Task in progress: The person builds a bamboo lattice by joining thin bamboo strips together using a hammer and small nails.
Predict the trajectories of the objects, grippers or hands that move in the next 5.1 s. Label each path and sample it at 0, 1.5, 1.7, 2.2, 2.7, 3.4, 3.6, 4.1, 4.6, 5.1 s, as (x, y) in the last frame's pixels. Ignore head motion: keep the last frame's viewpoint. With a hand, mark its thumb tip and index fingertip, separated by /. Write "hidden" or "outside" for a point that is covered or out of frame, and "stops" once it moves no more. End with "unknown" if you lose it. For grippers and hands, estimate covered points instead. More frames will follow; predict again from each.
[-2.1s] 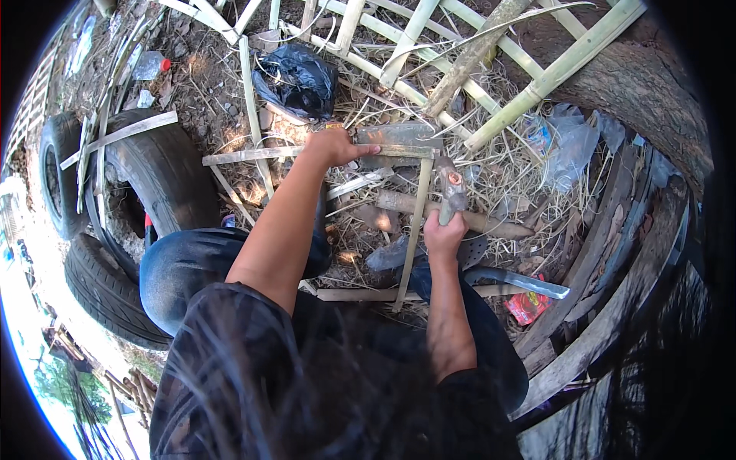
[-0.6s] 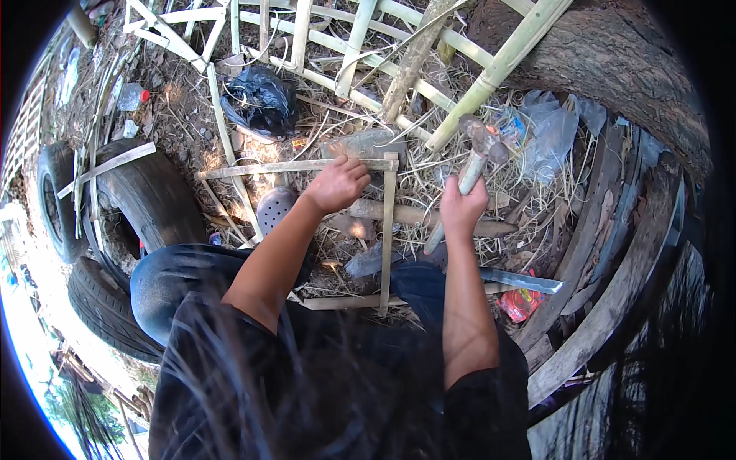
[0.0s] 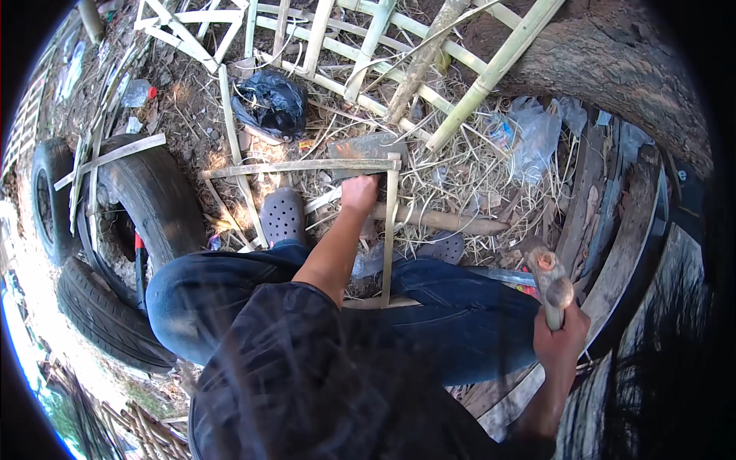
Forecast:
hammer with bamboo handle: (551, 285) (507, 264) (507, 264) (504, 267) (502, 267) (499, 270) (498, 270) (498, 269) (497, 270) (464, 219)
left hand: (373, 187)/(371, 188) (385, 176)/(385, 171) (385, 166)/(383, 161) (390, 167)/(387, 164) (390, 166)/(387, 163) (387, 165)/(381, 162) (387, 164)/(380, 161) (386, 164)/(382, 161) (388, 166)/(384, 162) (393, 171)/(393, 165)
right hand: (544, 311)/(553, 303) (518, 283)/(526, 278) (518, 286)/(527, 278) (517, 289)/(522, 277) (515, 290)/(523, 278) (513, 294)/(521, 281) (512, 294)/(521, 281) (514, 293)/(523, 281) (516, 297)/(520, 277) (474, 235)/(483, 223)

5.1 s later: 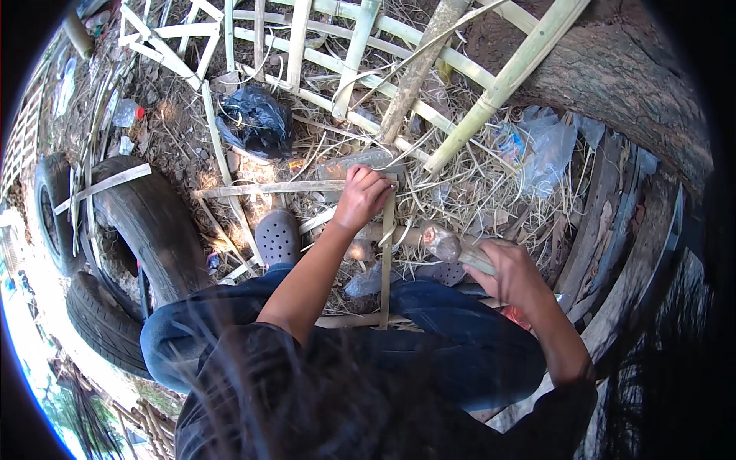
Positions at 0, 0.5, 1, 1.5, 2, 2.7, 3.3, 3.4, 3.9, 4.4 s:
hammer with bamboo handle: (460, 251) (430, 210) (432, 210) (441, 216) (430, 230) (430, 215) (429, 213) (435, 220) (428, 217) (428, 212)
right hand: (470, 268)/(480, 255) (439, 223)/(443, 207) (443, 223)/(446, 206) (448, 227)/(451, 210) (442, 239)/(443, 223) (443, 230)/(446, 213) stops

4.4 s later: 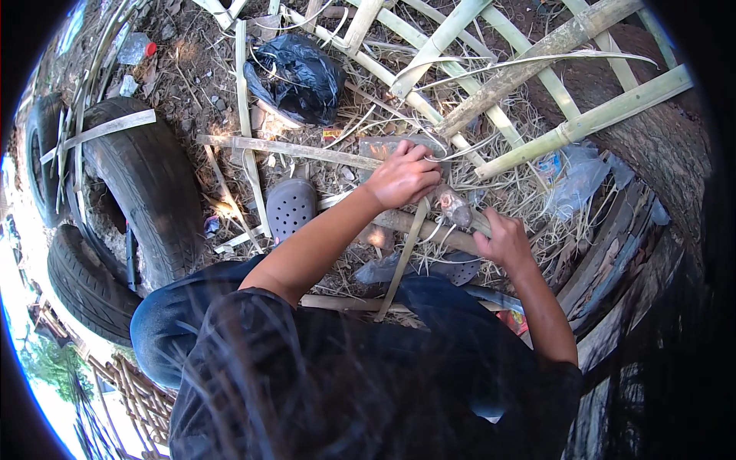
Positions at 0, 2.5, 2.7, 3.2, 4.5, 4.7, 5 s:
hammer with bamboo handle: (465, 214) (475, 204) (477, 208) (478, 204) (476, 187) (473, 190) (473, 183)
right hand: (478, 235)/(485, 219) (482, 228)/(488, 209) (487, 229)/(492, 211) (487, 226)/(491, 206) (490, 222)/(495, 208) stops

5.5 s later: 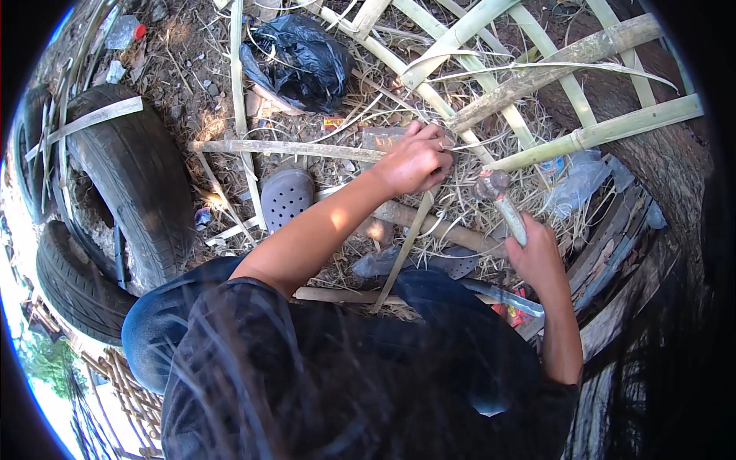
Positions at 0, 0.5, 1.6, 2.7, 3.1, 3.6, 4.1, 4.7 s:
hammer with bamboo handle: (501, 200) hidden (495, 200) (496, 207) (492, 208) (477, 207) (477, 204) (466, 210)
frame of joined thin bamboo strips: (321, 149) (321, 147) (331, 137) (311, 155) (311, 158) (310, 155) stops
left hand: (442, 175)/(444, 168) (442, 170)/(441, 170) (421, 178)/(421, 141) (405, 165)/(352, 158) (404, 167)/(360, 156) (406, 169)/(368, 152) (407, 168)/(371, 152) (408, 168)/(360, 155)

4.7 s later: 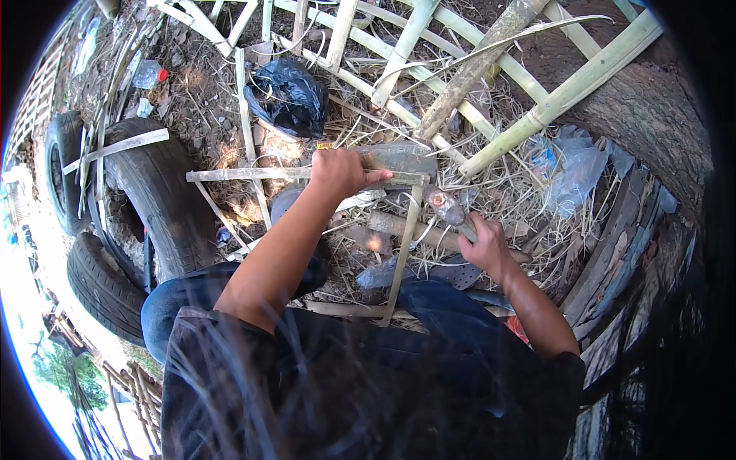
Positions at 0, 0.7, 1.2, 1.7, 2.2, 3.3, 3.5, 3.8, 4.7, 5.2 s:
hammer with bamboo handle: (454, 215) (455, 204) (461, 223) (441, 220) (451, 224) (443, 223) (440, 212) (441, 214) (433, 225) (442, 227)
left hand: (392, 180)/(353, 174) (391, 180)/(349, 173) (392, 179)/(362, 168) (394, 180)/(353, 171) (390, 178)/(354, 171) (386, 179)/(340, 171) (385, 179)/(340, 167) (384, 178)/(339, 169) (386, 173)/(348, 167) (387, 170)/(346, 165)

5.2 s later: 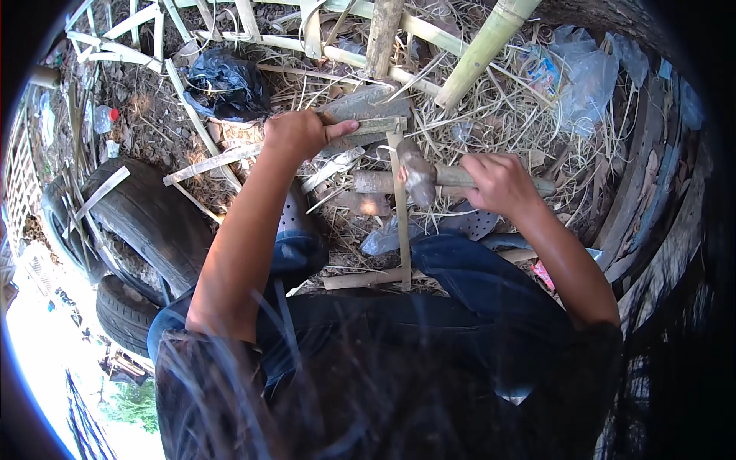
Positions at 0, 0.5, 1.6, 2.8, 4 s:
hammer with bamboo handle: (437, 175) (417, 173) (425, 160) (426, 169) (481, 158)
right hand: (466, 186)/(468, 168) (452, 183)/(453, 163) (457, 177)/(459, 159) (456, 186)/(453, 172) (496, 173)/(498, 156)

